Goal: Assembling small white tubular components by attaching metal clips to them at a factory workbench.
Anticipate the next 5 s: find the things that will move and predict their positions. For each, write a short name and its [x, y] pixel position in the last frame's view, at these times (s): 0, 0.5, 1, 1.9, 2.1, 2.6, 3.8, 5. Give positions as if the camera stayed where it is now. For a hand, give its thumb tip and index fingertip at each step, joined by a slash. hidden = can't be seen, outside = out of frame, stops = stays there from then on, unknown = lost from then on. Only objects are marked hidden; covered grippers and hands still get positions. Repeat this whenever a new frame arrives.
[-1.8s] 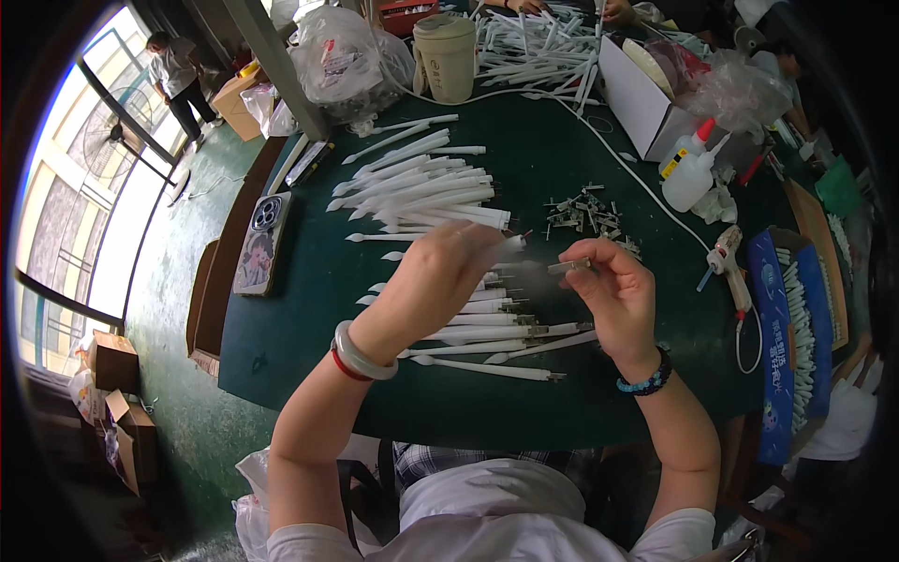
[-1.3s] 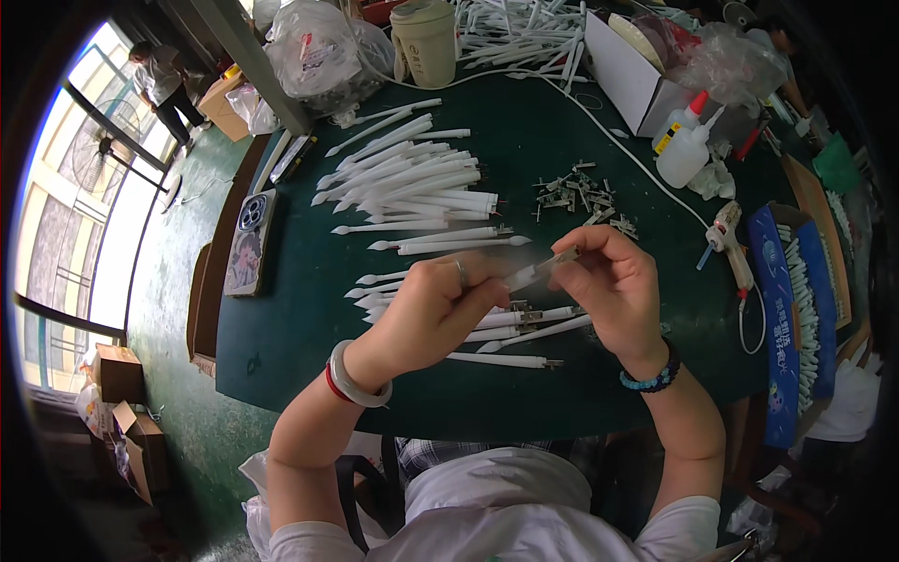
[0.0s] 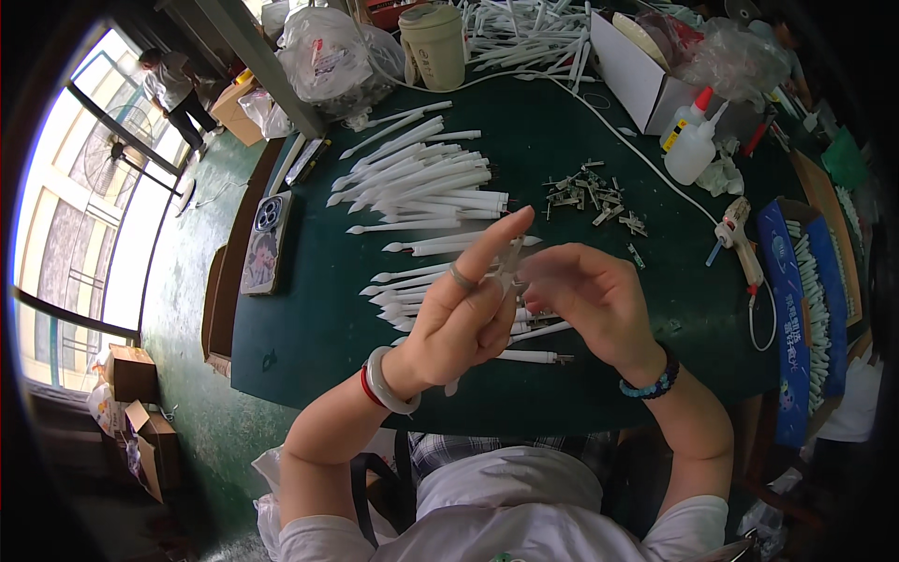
white plastic candle tube: [489, 298] [507, 303] [504, 333] hidden hidden hidden hidden hidden
small metal clip: [511, 259] [530, 281] [530, 287] hidden hidden hidden hidden hidden
white plastic candle tube: [405, 226] [405, 226] [405, 226] [405, 226] [405, 226] [363, 226] [479, 275] [532, 291]
small metal clip: hidden hidden hidden hidden hidden [588, 239] [540, 290] [564, 252]
left hand: [493, 294]/[519, 216] [511, 303]/[550, 243] [509, 300]/[545, 256] [494, 275]/[490, 266] [447, 228]/[452, 218] [439, 221]/[439, 215] [518, 262]/[520, 272] [525, 313]/[550, 251]
right hand: [542, 289]/[531, 256] [547, 285]/[543, 275] [546, 288]/[539, 278] [631, 237]/[643, 233] [633, 257]/[641, 246] [585, 254]/[582, 230] [542, 330]/[540, 260] [565, 265]/[565, 237]

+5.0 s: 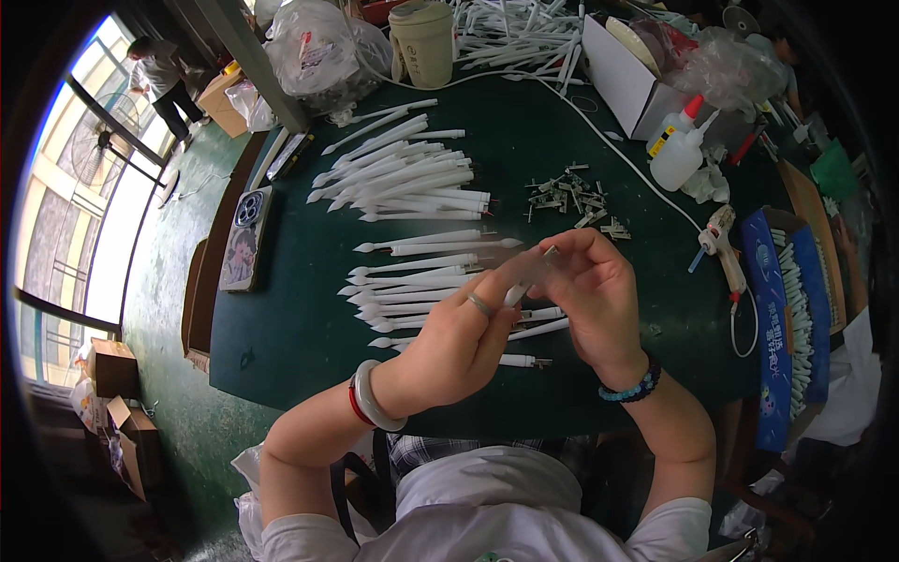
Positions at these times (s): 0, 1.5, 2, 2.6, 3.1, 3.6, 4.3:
white plastic candle tube: [511, 296] [463, 285] hidden hidden hidden hidden hidden
small metal clip: [545, 257] [492, 252] hidden hidden hidden hidden hidden
white plastic candle tube: hidden hidden hidden hidden hidden [472, 209] [503, 259]
small metal clip: hidden hidden hidden [576, 198] [553, 226] [561, 233] [571, 252]
left hand: [504, 317]/[531, 256] [466, 278]/[491, 234] [436, 228]/[440, 219] [454, 235]/[450, 229] [451, 224]/[449, 219] [463, 217]/[459, 204] [491, 273]/[509, 254]
right hand: [545, 270]/[547, 243] [599, 231]/[600, 219] [583, 220]/[588, 210] [582, 211]/[582, 204] [561, 241]/[555, 230] [557, 244]/[550, 219] [562, 261]/[566, 227]

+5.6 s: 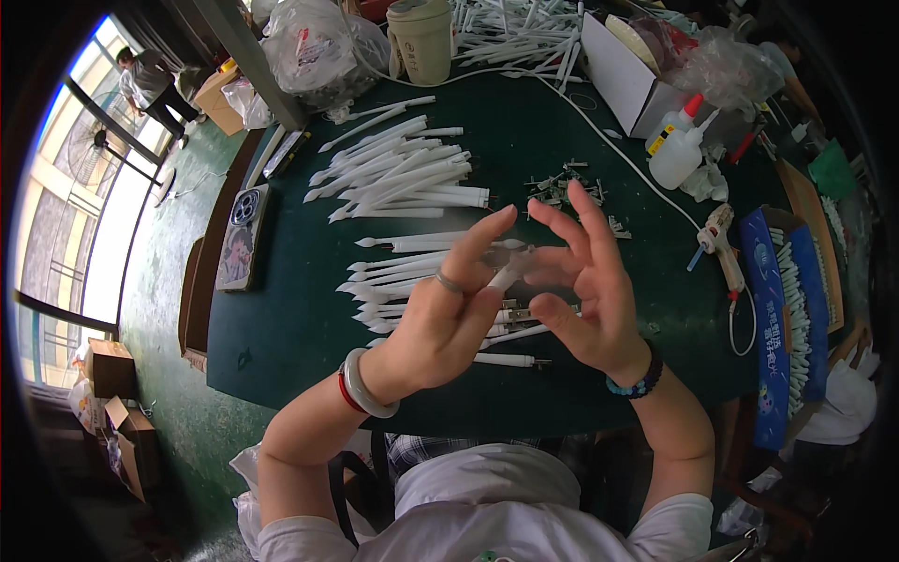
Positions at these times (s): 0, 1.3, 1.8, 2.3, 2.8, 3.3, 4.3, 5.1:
white plastic candle tube: [497, 285] [513, 280] [512, 288] [472, 350] [477, 322] [483, 321] hidden hidden
left hand: [489, 300]/[501, 225] [499, 294]/[530, 224] [514, 299]/[534, 228] [514, 297]/[539, 227] [496, 294]/[528, 237] [486, 298]/[529, 249] [430, 224]/[435, 215] [476, 242]/[486, 216]
right hand: [539, 299]/[571, 192] [535, 266]/[534, 261] [540, 259]/[538, 266] [553, 240]/[547, 247] [536, 256]/[524, 257] [575, 244]/[551, 244] [593, 221]/[594, 214] [554, 262]/[559, 238]

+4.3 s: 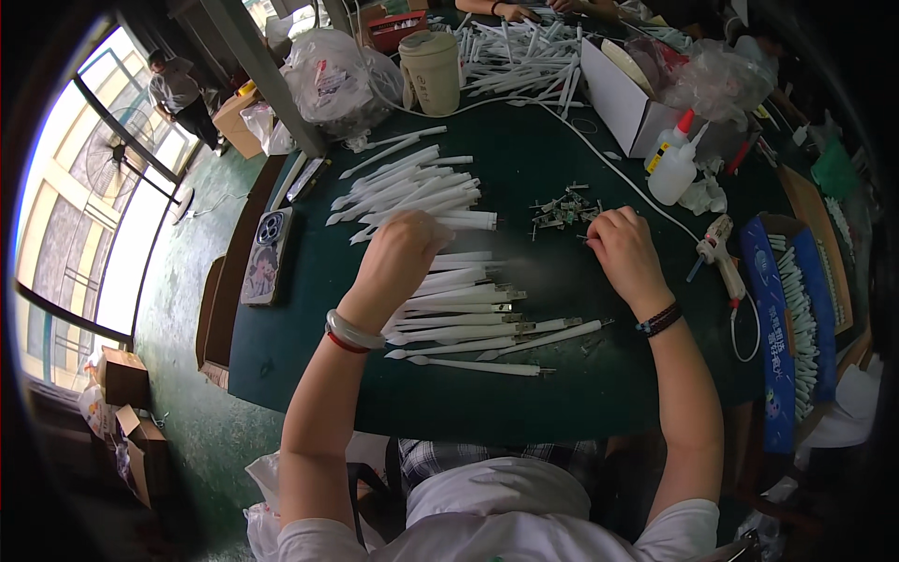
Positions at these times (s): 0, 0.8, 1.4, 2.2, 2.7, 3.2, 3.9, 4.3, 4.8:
white plastic candle tube: hidden [498, 248] [512, 296] [508, 294] [515, 299] [518, 304] [482, 328] [498, 322] [503, 331]
small metal clip: hidden [559, 262] [551, 270] [553, 272] [554, 270] [554, 271] [505, 281] [517, 295] [515, 295]
left hand: [442, 246]/[447, 238] [482, 260]/[491, 237] [504, 307]/[525, 274] [506, 307]/[521, 274] [504, 310]/[528, 277] [503, 314]/[531, 274] [488, 296]/[514, 242] [504, 309]/[533, 268] [504, 308]/[534, 265]
right hand: [594, 240]/[595, 233] [553, 277]/[557, 255] [547, 289]/[547, 264] [551, 286]/[551, 264] [549, 285]/[548, 265] [543, 286]/[544, 265] [529, 300]/[520, 282] [529, 309]/[524, 294] [530, 306]/[523, 298]

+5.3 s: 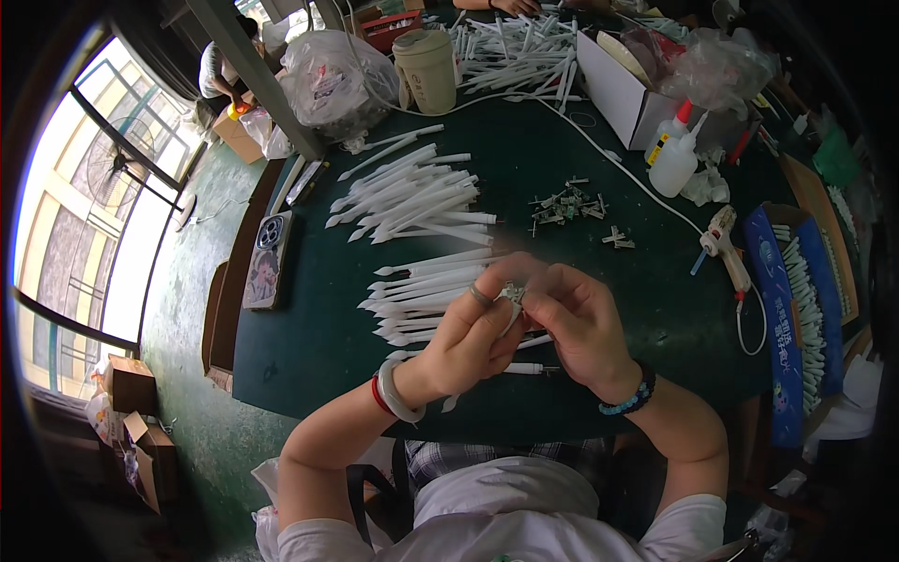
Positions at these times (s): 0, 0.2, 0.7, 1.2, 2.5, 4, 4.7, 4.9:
left hand: [500, 308]/[531, 263] [505, 309]/[528, 257] [508, 331]/[521, 269] [508, 313]/[533, 259] [499, 319]/[532, 278] [514, 315]/[537, 261] [512, 311]/[537, 276] [508, 309]/[534, 275]
right hand: [532, 300]/[524, 294] [534, 300]/[527, 295] [532, 309]/[516, 298] [533, 312]/[518, 299] [527, 316]/[527, 303] [540, 302]/[547, 299] [534, 308]/[541, 305] [533, 305]/[540, 303]

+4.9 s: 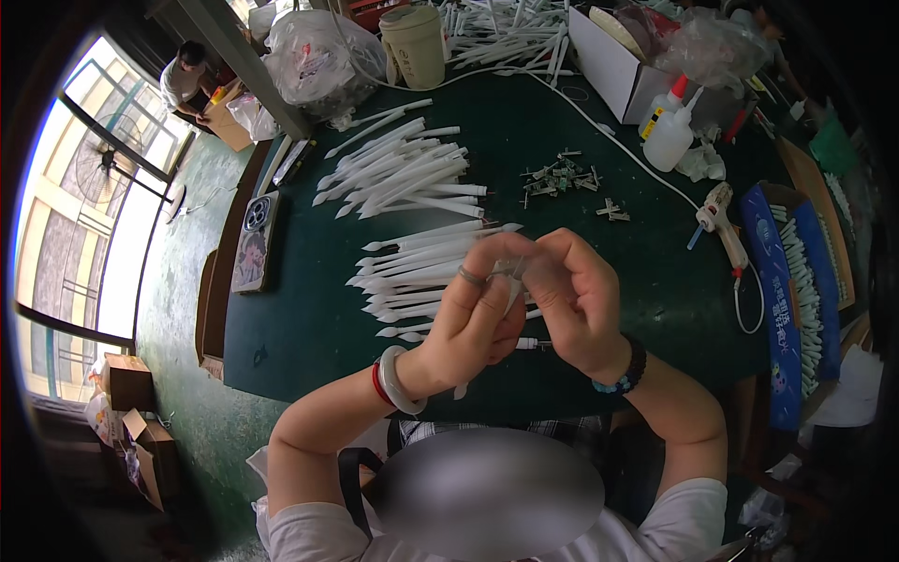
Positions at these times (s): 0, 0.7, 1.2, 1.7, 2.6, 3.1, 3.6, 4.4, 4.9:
white plastic candle tube: [504, 309] [499, 306] [494, 290] [520, 288] [512, 284] [503, 287] [515, 296] [487, 321] [483, 317]
small metal clip: [511, 266] [524, 256] [528, 256] [545, 267] hidden hidden hidden hidden hidden
left hand: [500, 278]/[526, 243] [495, 274]/[522, 243] [510, 298]/[507, 267] [520, 306]/[530, 264] [504, 298]/[526, 272] [512, 295]/[517, 269] [518, 309]/[527, 282] [507, 304]/[527, 257] [496, 293]/[521, 236]
right hand: [526, 274]/[533, 272] [519, 293]/[524, 225] [533, 280]/[527, 233] [543, 282]/[531, 263] [585, 253]/[572, 252] [536, 265]/[534, 261] [540, 266]/[548, 268] [595, 217]/[571, 209] [579, 226]/[564, 214]

